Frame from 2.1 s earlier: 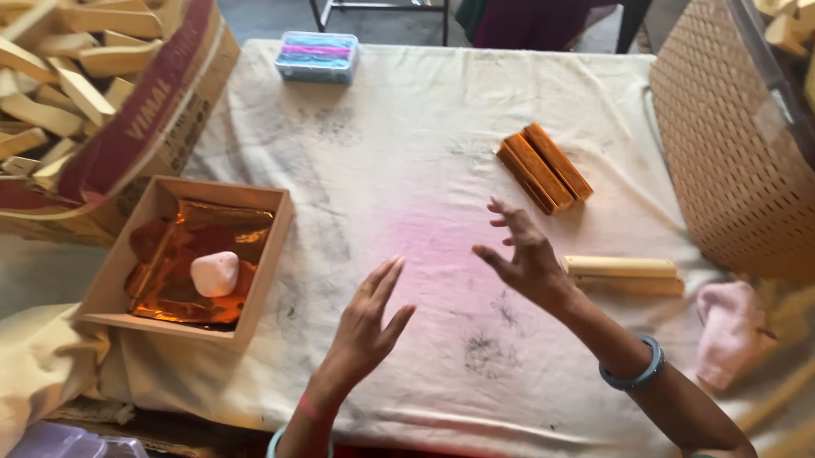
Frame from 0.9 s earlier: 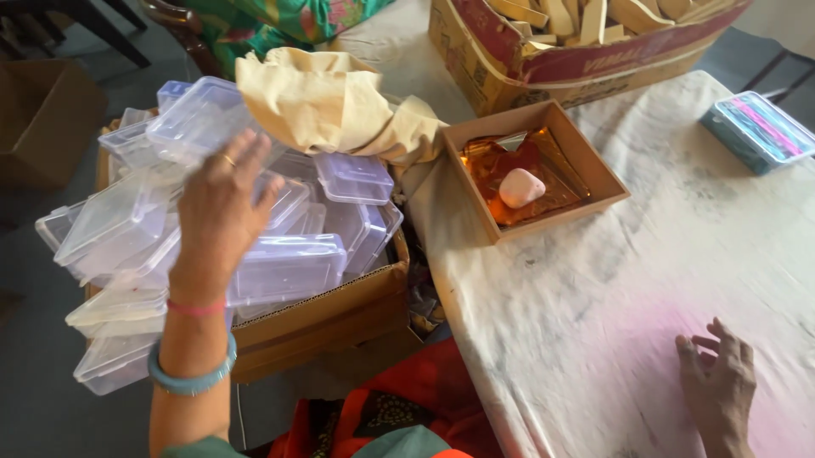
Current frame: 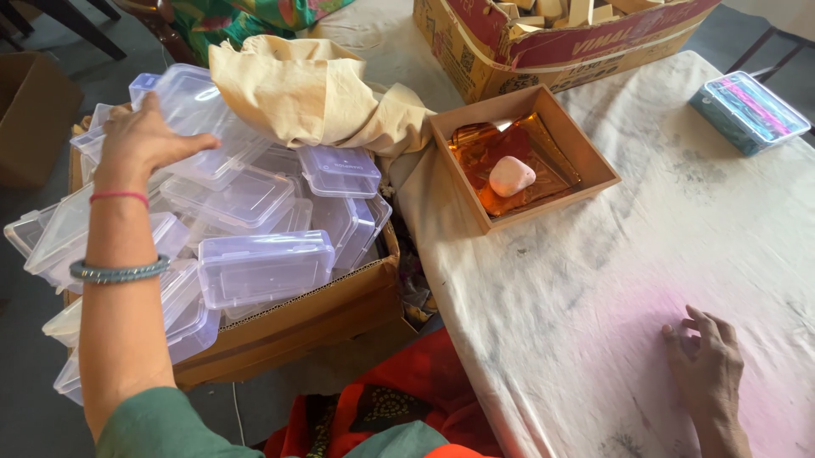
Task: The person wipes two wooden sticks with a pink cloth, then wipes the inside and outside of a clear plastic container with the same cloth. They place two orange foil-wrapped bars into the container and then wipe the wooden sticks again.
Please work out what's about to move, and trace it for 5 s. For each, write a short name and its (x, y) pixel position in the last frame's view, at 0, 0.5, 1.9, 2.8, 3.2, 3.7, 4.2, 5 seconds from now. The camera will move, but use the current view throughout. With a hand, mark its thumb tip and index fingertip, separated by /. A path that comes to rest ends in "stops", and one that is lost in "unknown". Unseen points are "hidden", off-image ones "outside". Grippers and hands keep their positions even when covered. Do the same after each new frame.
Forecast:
clear plastic hinged container: (189, 108) (494, 159) (718, 336) (749, 397) (762, 375) (765, 371) (780, 364) (764, 351)
pink cloth: outside outside outside outside outside outside (726, 367) (794, 395)
left hand: (217, 148)/(153, 96) (437, 256)/(415, 129) (709, 304)/(701, 281) (729, 339)/(728, 354) (729, 318)/(732, 339) (733, 310)/(744, 334) (730, 312)/(750, 331) (726, 305)/(747, 330)
right hand: (666, 329)/(690, 308) (689, 340)/(708, 323) (708, 384)/(768, 364) outside outside outside (684, 353)/(689, 341) (773, 402)/(789, 388)

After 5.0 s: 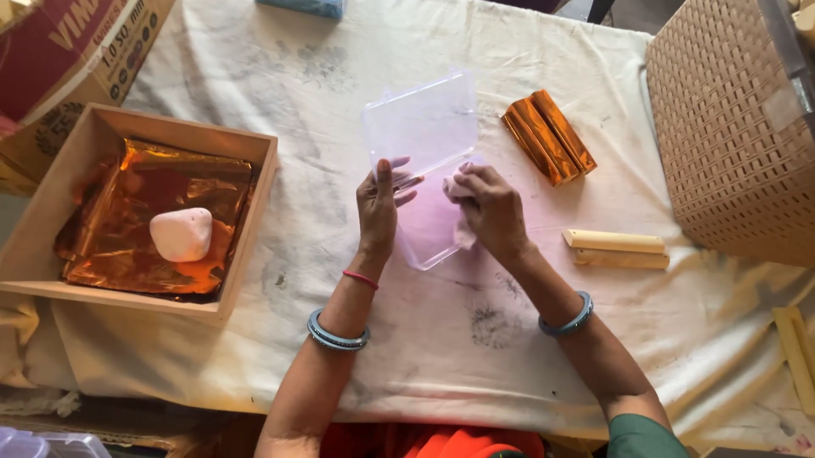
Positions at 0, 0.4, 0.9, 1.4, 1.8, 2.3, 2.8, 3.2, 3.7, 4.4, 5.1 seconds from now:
clear plastic hinged container: (427, 168) (437, 168) (437, 172) (434, 174) (437, 178) (428, 173) (417, 167) (460, 196) (471, 229) (463, 226) (453, 224)
pink cloth: (461, 204) (423, 219) (419, 229) (434, 222) (414, 239) (430, 218) (468, 183) (435, 199) (462, 167) (442, 200) (442, 200)
left hand: (382, 163)/(408, 161) (388, 163)/(416, 163) (393, 163)/(416, 165) (392, 164)/(415, 169) (393, 164)/(415, 170) (380, 163)/(409, 165) (378, 162)/(405, 148) (399, 176)/(434, 168) (420, 181)/(456, 183) (414, 176)/(445, 179) (404, 173)/(433, 171)
right hand: (458, 193)/(455, 177) (417, 217)/(409, 204) (412, 233)/(404, 221) (431, 228)/(423, 221) (413, 243)/(400, 232) (430, 222)/(416, 220) (439, 183)/(442, 166) (431, 201)/(414, 176) (448, 181)/(450, 163) (450, 210)/(429, 187) (450, 209)/(431, 200)

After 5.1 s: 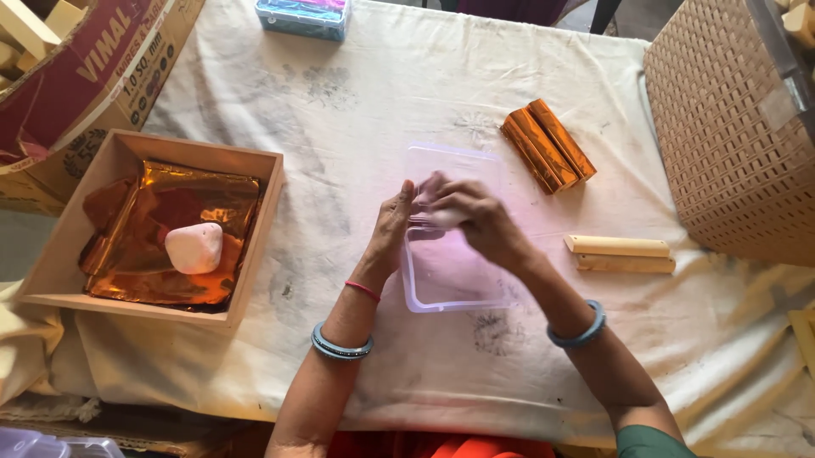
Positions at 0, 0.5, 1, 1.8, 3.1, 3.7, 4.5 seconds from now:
clear plastic hinged container: (456, 230) (454, 232) (455, 231) (450, 182) (428, 170) (479, 174) (431, 171)
pink cloth: (442, 207) (441, 195) (447, 198) (421, 192) (421, 243) (448, 264) (444, 227)
left hand: (405, 183)/(436, 180) (402, 181)/(434, 181) (406, 181)/(432, 182) (395, 176)/(402, 148) (395, 175)/(422, 174) (450, 208)/(463, 196) (404, 186)/(429, 179)
right hand: (452, 216)/(432, 208) (440, 206)/(431, 193) (449, 208)/(440, 190) (422, 193)/(415, 177) (419, 253)/(408, 230) (438, 273)/(433, 267) (434, 225)/(443, 210)

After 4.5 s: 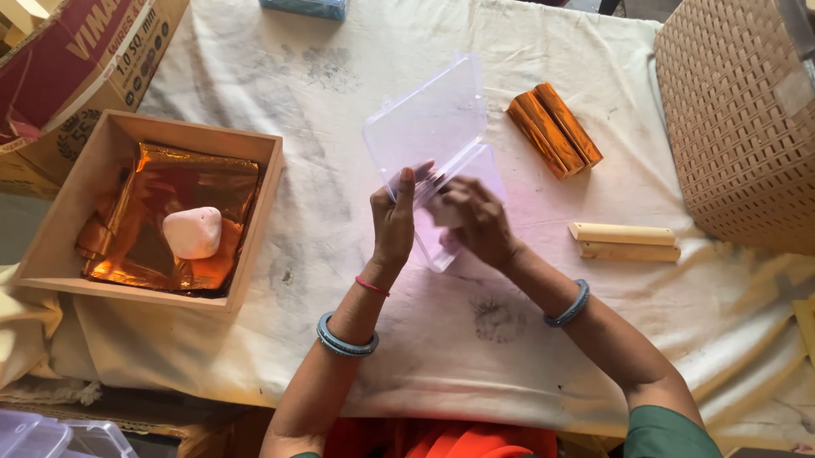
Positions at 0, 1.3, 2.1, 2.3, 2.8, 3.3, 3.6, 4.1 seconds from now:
clear plastic hinged container: (436, 155) (421, 156) (456, 199) (463, 189) (438, 158) (462, 145) (494, 170) (479, 155)
pink cloth: (447, 214) (457, 158) (468, 141) (415, 152) (487, 177) (477, 172) (482, 214) (457, 265)
left hand: (408, 171)/(432, 164) (387, 160)/(412, 141) (402, 169)/(436, 154) (399, 170)/(435, 181) (409, 160)/(409, 129) (432, 174)/(441, 156) (470, 204)/(472, 175) (447, 188)/(455, 169)
right hand: (436, 212)/(446, 197) (434, 174)/(447, 151) (465, 127)/(464, 109) (416, 164)/(402, 140) (493, 188)/(488, 168) (472, 182)/(460, 162) (481, 212)/(482, 196) (449, 223)/(436, 221)

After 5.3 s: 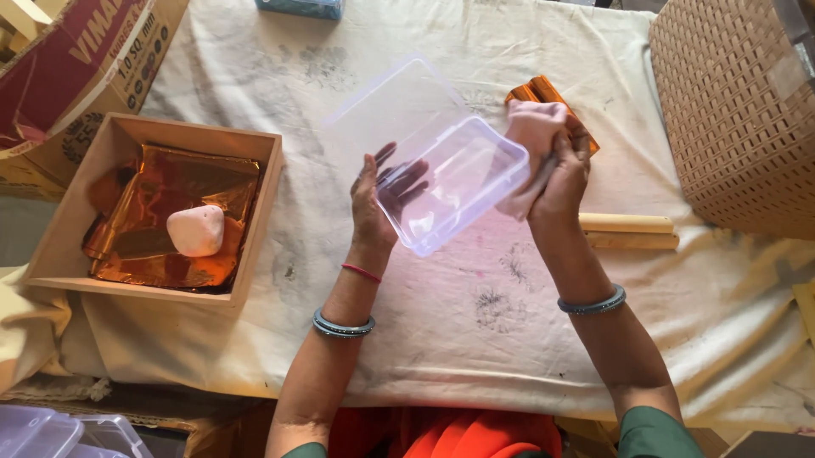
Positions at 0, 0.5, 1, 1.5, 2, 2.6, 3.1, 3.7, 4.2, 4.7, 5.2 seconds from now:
clear plastic hinged container: (427, 155) (444, 155) (393, 145) (425, 134) (444, 160) (459, 164) (452, 206) (420, 221) (417, 219) (426, 214) (418, 226)
pink cloth: (531, 146) (470, 170) (450, 220) (431, 185) (493, 129) (534, 129) (498, 167) (498, 167) (465, 204) (406, 204) (436, 205)
left hand: (364, 156)/(394, 144) (387, 165)/(415, 158) (367, 168)/(366, 155) (403, 178)/(409, 162) (428, 187)/(443, 185) (435, 191)/(450, 187) (419, 176)/(420, 155) (392, 183)/(376, 165) (357, 160)/(377, 159) (347, 162)/(369, 140) (373, 168)/(397, 163)
right hand: (560, 130)/(557, 114) (481, 170)/(469, 152) (472, 202)/(471, 186) (420, 214)/(405, 200) (493, 127)/(492, 117) (504, 118)/(523, 96) (510, 192)/(497, 179) (485, 176)/(496, 134) (464, 207)/(458, 192) (389, 226)/(377, 190) (448, 223)/(429, 204)

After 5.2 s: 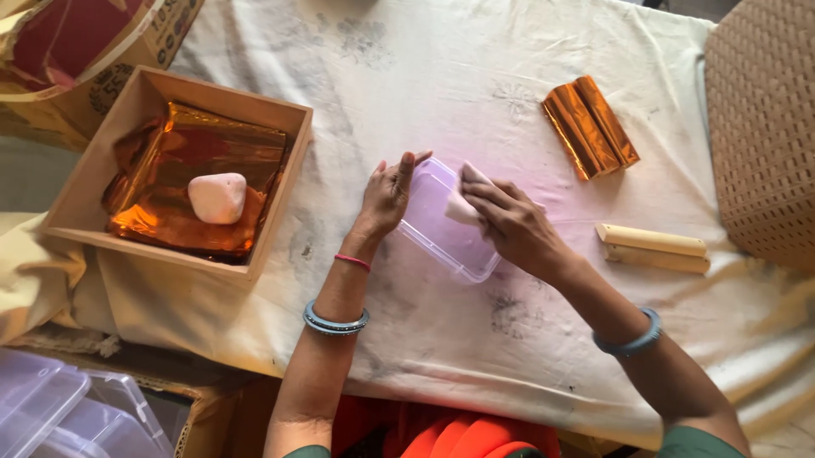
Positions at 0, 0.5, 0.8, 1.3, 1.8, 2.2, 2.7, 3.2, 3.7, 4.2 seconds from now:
clear plastic hinged container: (446, 220) (457, 211) (450, 216) (476, 200) (453, 144) (508, 180) (510, 181) (478, 194) (497, 169) (488, 193)
pink cloth: (471, 201) (449, 213) (515, 237) (554, 178) (545, 192) (539, 169) (571, 161) (552, 186) (586, 173) (548, 193)
left hand: (409, 156)/(431, 154) (420, 159)/(415, 137) (449, 191)/(424, 155) (445, 167)/(431, 145) (429, 153)/(401, 128) (487, 209)/(487, 160) (486, 213)/(486, 170) (463, 188)/(439, 125) (467, 194)/(470, 154) (473, 210)/(491, 179)
right hand: (479, 221)/(462, 200) (432, 241)/(418, 222) (524, 252)/(516, 239) (540, 197)/(549, 170) (541, 197)/(542, 183) (526, 192)/(526, 178) (571, 172)/(570, 161) (519, 204)/(534, 171) (574, 179)/(564, 176) (538, 200)/(540, 184)

